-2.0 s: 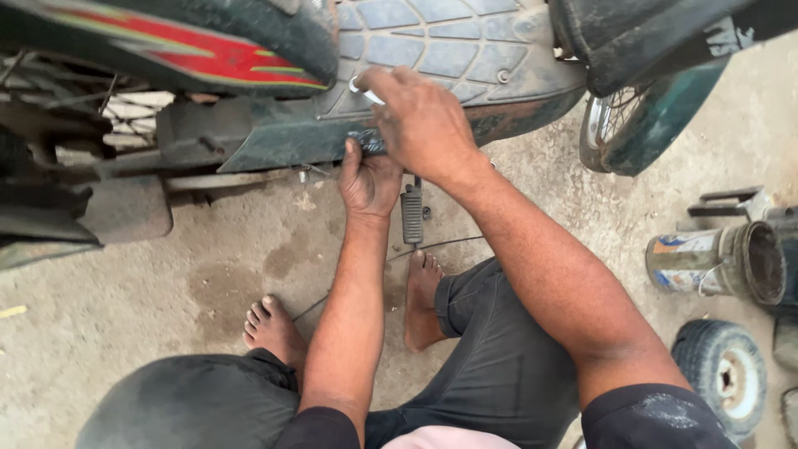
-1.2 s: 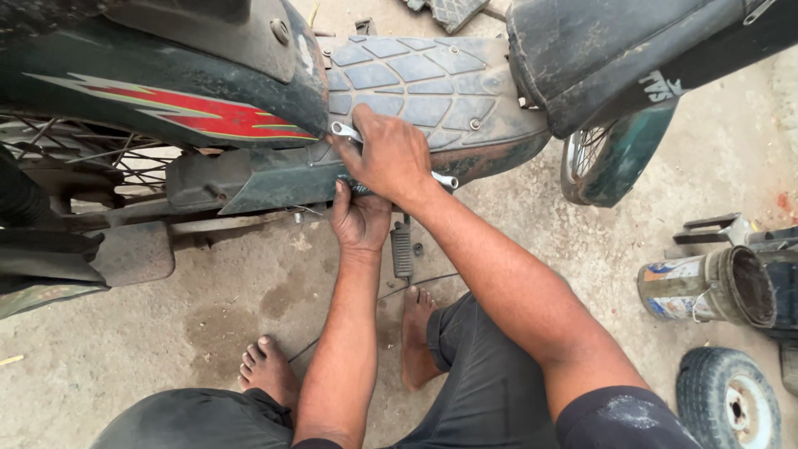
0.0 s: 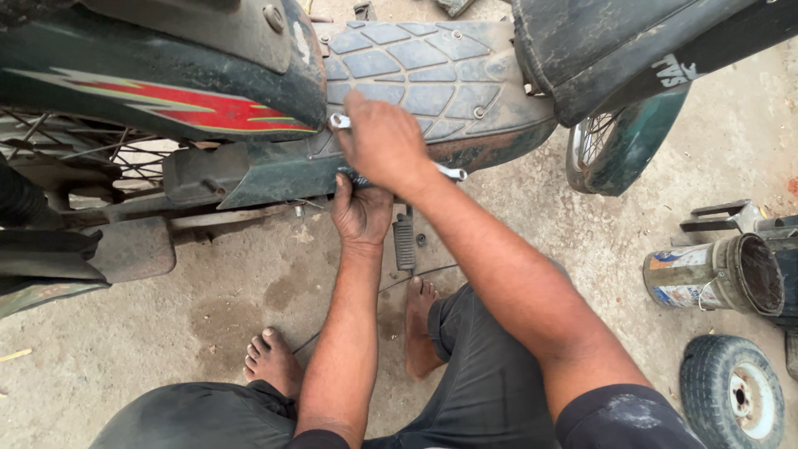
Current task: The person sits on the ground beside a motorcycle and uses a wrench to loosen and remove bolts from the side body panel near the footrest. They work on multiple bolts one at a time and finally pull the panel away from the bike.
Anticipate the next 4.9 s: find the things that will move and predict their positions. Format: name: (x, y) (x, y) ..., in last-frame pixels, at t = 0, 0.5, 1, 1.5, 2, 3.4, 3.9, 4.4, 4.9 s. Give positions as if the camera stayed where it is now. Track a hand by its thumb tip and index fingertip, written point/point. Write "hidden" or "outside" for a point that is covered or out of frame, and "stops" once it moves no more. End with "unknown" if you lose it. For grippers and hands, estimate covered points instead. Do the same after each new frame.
silver ring wrench: (398, 147) (401, 132) (379, 189) (416, 106) (383, 192) (423, 138) (418, 111) (370, 205) (418, 126)
right hand: (337, 128)/(354, 108) (371, 110)/(362, 81) (343, 137)/(354, 124) (367, 125)/(354, 120) (357, 154)/(357, 135) (372, 131)/(362, 117) (369, 140)/(357, 122) (350, 160)/(355, 141) (378, 123)/(365, 107)

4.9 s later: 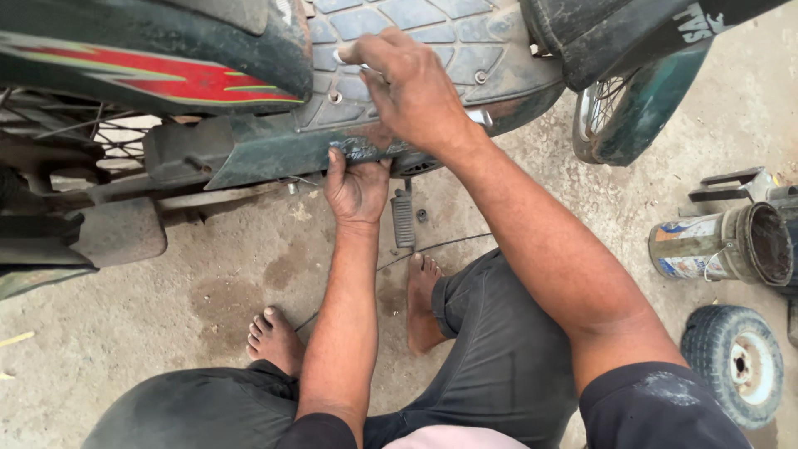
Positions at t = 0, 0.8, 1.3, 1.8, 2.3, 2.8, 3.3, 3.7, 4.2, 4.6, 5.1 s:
silver ring wrench: (411, 87) (417, 98) (408, 63) (372, 156) (409, 81) (394, 98) (387, 109) stops
right hand: (368, 87)/(353, 68) (370, 98)/(350, 84) (366, 100)/(346, 83) (349, 129)/(347, 110) (362, 101)/(340, 84) (328, 92)/(354, 79) (327, 100)/(349, 84) (340, 104)/(349, 88) (332, 106)/(348, 85) stops

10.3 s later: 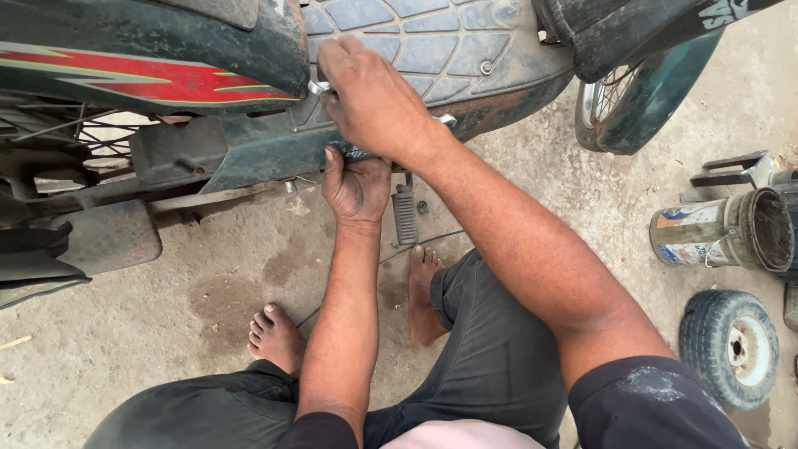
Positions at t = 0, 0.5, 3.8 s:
silver ring wrench: (382, 105) (390, 106) (438, 23)
left hand: (326, 151)/(343, 120) (327, 150)/(342, 116) (342, 140)/(357, 135)
right hand: (328, 94)/(337, 70) (331, 97)/(341, 78) (413, 52)/(424, 21)

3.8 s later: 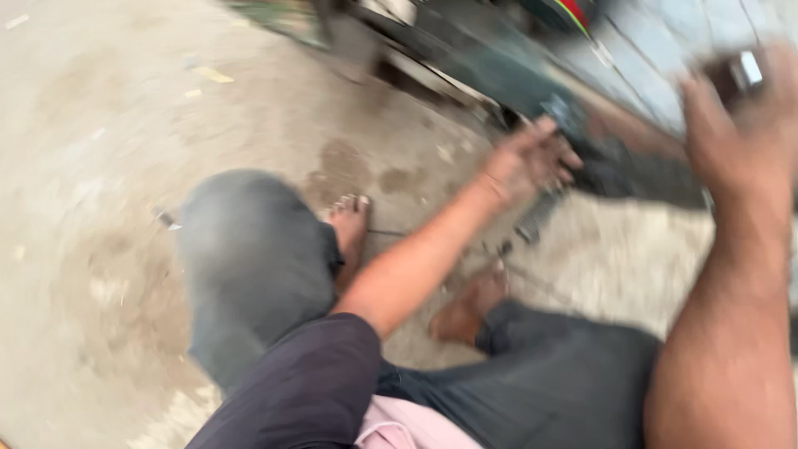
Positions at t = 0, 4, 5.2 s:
silver ring wrench: (746, 75) (684, 139) (733, 166)
left hand: (552, 118)/(564, 125) (646, 180)/(670, 171) (587, 175)/(590, 168)
right hand: (693, 86)/(732, 65) (686, 135)/(712, 136) (728, 180)/(731, 184)

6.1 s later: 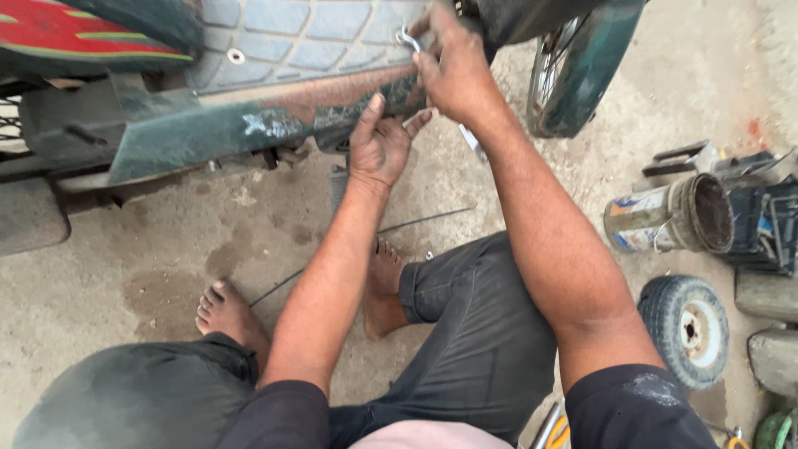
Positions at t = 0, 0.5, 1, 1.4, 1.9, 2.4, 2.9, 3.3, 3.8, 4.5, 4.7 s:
silver ring wrench: (443, 95) (456, 65) (429, 106) (446, 99) (454, 44) (425, 97) (402, 108) (452, 54) (446, 67) (453, 65) (453, 56)
left hand: (379, 101)/(399, 83) (395, 93)/(407, 79) (387, 90)/(404, 76) (391, 94)/(408, 82) (396, 90)/(411, 81) (399, 91)/(418, 85) (403, 103)/(417, 101) (412, 97)/(411, 105) (407, 112)/(414, 109) stops
right hand: (421, 53)/(420, 27) (425, 54)/(414, 35) (412, 54)/(416, 31) (425, 78)/(413, 36) (441, 45)/(416, 17) (412, 57)/(419, 23) (399, 66)/(408, 30) (438, 48)/(413, 22) (417, 62)/(406, 37) (425, 66)/(409, 41) (434, 52)/(414, 31)

